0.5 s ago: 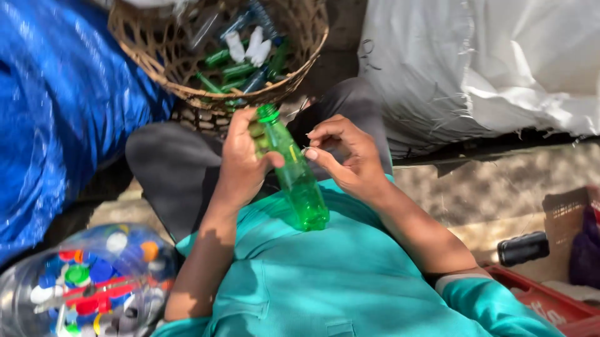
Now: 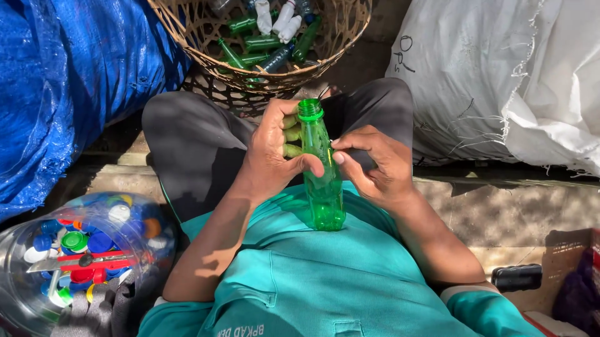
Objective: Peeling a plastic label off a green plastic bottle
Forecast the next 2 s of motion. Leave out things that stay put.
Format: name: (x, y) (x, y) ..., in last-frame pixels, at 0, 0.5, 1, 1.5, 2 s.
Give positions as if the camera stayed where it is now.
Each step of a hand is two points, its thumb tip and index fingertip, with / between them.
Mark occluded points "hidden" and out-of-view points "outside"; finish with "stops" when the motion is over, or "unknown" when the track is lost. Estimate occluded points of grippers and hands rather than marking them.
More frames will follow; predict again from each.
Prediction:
right hand: (337, 151)/(338, 141) (336, 140)/(334, 143) (340, 146)/(340, 152) (348, 152)/(350, 157) (339, 159)/(360, 129)

